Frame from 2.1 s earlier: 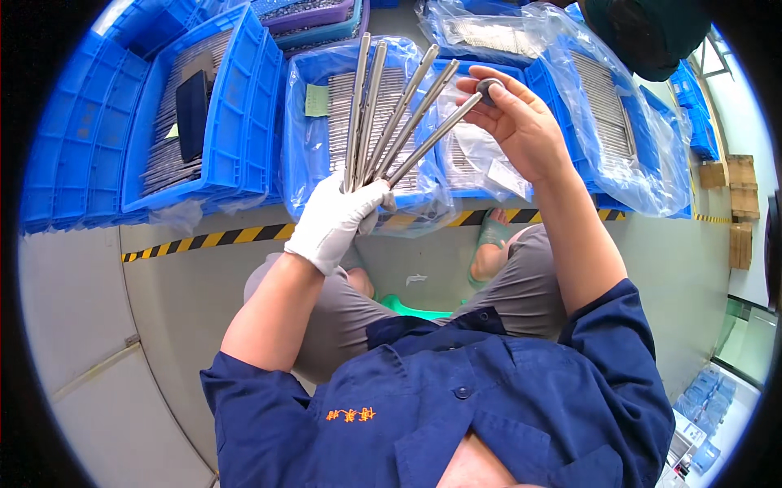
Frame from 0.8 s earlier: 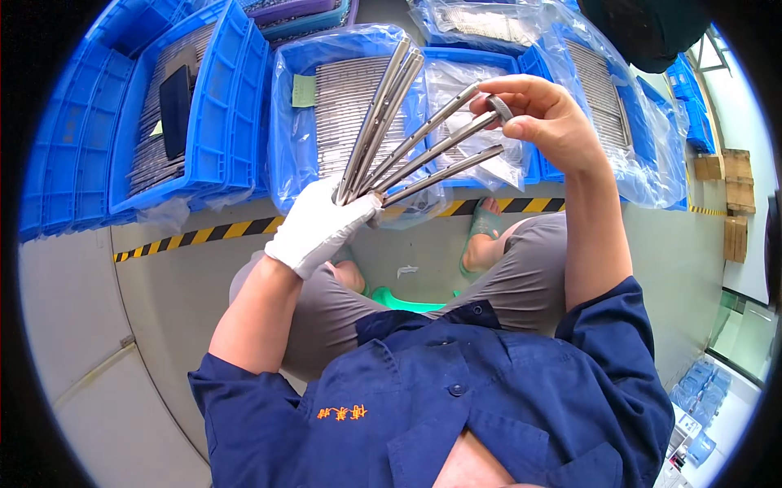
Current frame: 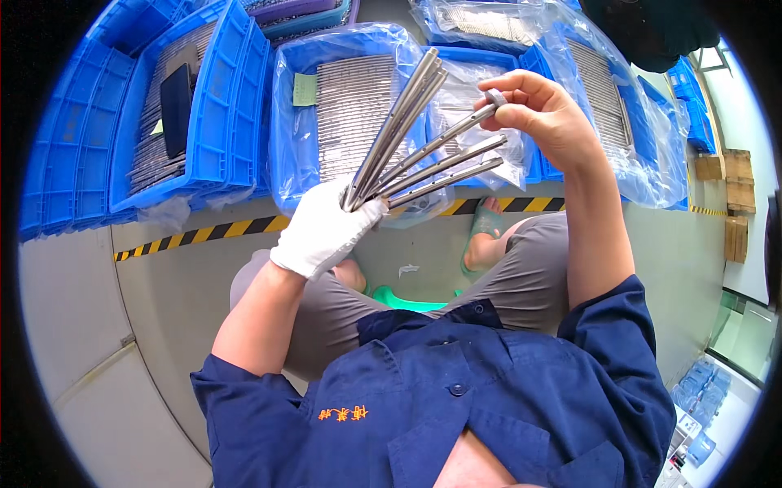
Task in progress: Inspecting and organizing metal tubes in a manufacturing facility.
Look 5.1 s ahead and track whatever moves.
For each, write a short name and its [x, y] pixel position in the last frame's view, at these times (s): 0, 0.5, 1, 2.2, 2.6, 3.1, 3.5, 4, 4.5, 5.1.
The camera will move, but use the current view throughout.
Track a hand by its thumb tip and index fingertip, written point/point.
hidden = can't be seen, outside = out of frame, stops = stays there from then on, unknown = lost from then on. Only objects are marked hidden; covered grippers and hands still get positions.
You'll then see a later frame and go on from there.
bunch of metal tubes: [413, 144] [418, 149] [437, 175] [438, 187] [455, 211] [449, 214] [384, 114] [396, 135] [399, 141] [388, 143]
small metal ring gauge: [496, 101] [520, 78] [486, 116] [499, 118] [490, 104] [549, 79] hidden hidden hidden hidden
left hand: [382, 205]/[375, 204] [377, 203]/[378, 212] [392, 223]/[389, 232] [398, 233]/[392, 241] [416, 254]/[402, 256] [403, 252]/[403, 235] [299, 145]/[308, 125] [331, 149]/[335, 141] [345, 150]/[353, 137] [328, 153]/[341, 133]
right hand: [497, 109]/[481, 87] [518, 88]/[499, 73] [486, 129]/[465, 105] [504, 123]/[483, 94] [501, 110]/[471, 91] [550, 93]/[526, 68] [469, 131]/[457, 101] [409, 188]/[414, 163] [381, 189]/[379, 167] [377, 190]/[378, 168]

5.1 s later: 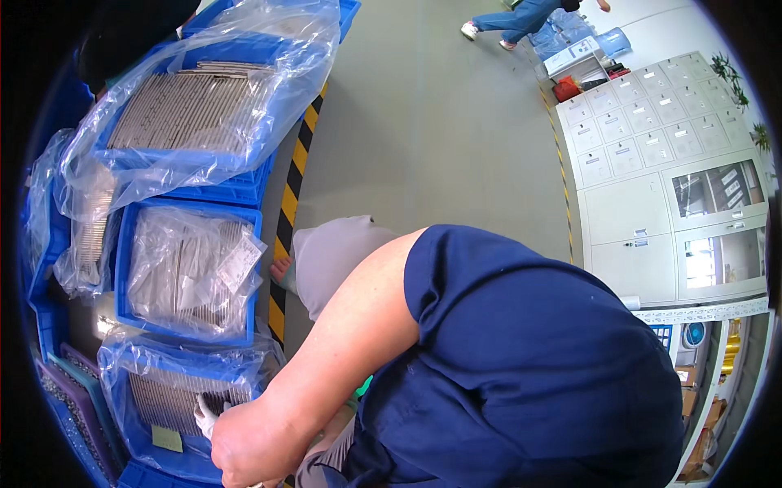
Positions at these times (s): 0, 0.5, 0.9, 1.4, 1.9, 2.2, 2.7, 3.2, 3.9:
bunch of metal tubes: [214, 407] [213, 408] [220, 408] [237, 430] [234, 421] [234, 421] hidden hidden hidden
small metal ring gauge: hidden hidden [262, 464] [289, 480] hidden hidden hidden hidden [250, 267]
left hand: [221, 421]/[202, 406] [229, 407]/[203, 396] [236, 403]/[208, 393] [216, 421]/[220, 422] [213, 423]/[216, 427] [184, 434]/[177, 437] [150, 252]/[122, 239] [180, 139]/[155, 127] [180, 143]/[156, 137]
right hand: outside/[252, 481] [281, 476]/[256, 466] [284, 467]/[262, 463] [307, 477]/[286, 473] [312, 475]/[290, 474] [313, 475]/[292, 473] [307, 482]/[297, 483] [271, 306]/[254, 287] [274, 283]/[250, 247]

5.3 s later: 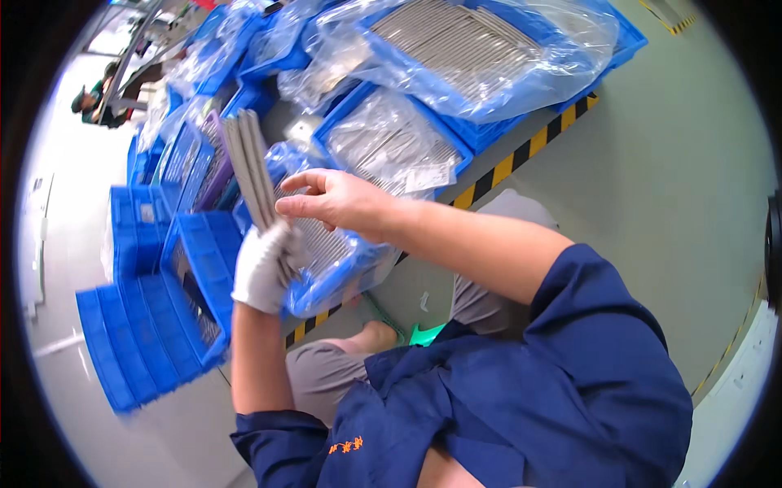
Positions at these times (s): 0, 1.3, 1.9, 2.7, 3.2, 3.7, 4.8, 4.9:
bunch of metal tubes: [259, 189] [275, 252] [282, 249] [295, 282] [275, 274] [260, 284] [294, 269] [265, 259]
single metal tube: hidden hidden [322, 163] [338, 176] stops
left hand: [287, 216]/[290, 221] [301, 290]/[311, 294] [302, 284]/[310, 287] [290, 323]/[326, 307] [281, 278]/[301, 271] [275, 271]/[279, 271] [326, 312]/[335, 299] [297, 295]/[307, 289]
right hand: [278, 209]/[281, 202] [270, 259]/[275, 256] [273, 205]/[284, 209] [252, 239]/[264, 247] [278, 267]/[272, 270] [330, 291]/[303, 281] [282, 248]/[295, 255] [276, 198]/[282, 205]

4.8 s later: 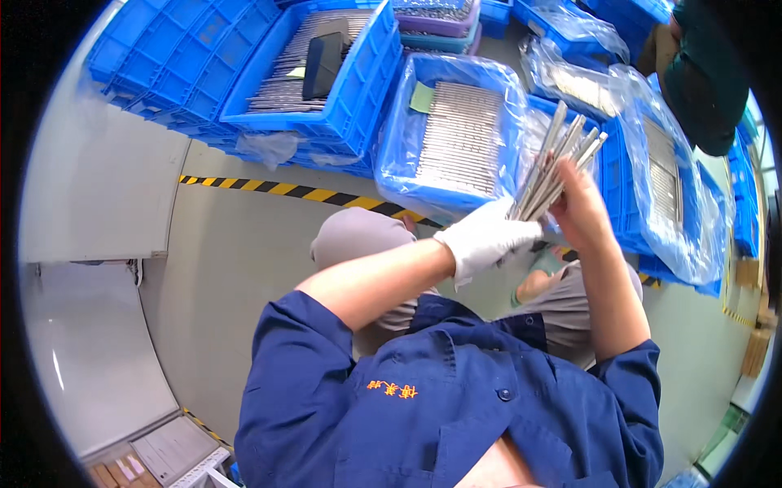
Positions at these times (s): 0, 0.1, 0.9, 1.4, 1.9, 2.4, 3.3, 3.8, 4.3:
small metal ring gauge: hidden [584, 162] [588, 145] [590, 133] [579, 143] [590, 155] [575, 161] [595, 160] [593, 160]
bunch of metal tubes: [545, 177] [532, 138] [492, 123] [510, 141] [508, 138] [516, 153] [526, 181] stops
left hand: [539, 234]/[539, 231] [525, 193]/[521, 196] [494, 169]/[495, 165] [498, 192]/[503, 180] [490, 189]/[492, 188] [489, 198]/[492, 199] [504, 213]/[499, 221] [506, 216]/[502, 223] [505, 220]/[498, 230]
right hand: [565, 158]/[544, 168] [591, 132]/[566, 131] [542, 171]/[527, 155] [589, 135]/[584, 115] [584, 150]/[576, 123] [589, 167]/[584, 138] [577, 173]/[566, 150] [596, 172]/[587, 144] [595, 171]/[584, 145]

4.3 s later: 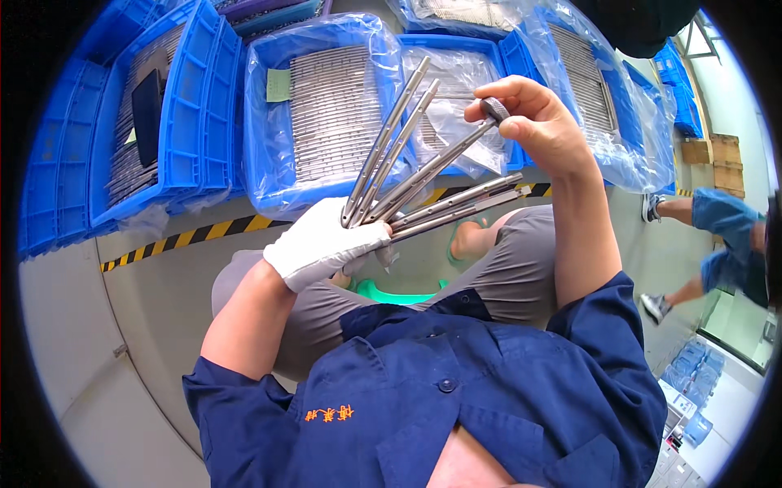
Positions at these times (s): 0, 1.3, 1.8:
small metal ring gauge: [495, 112] [489, 107] [512, 95]
bunch of metal tubes: [409, 168] [435, 202] [440, 206]
left hand: [392, 230]/[390, 237] [408, 264]/[404, 257] [409, 266]/[397, 269]

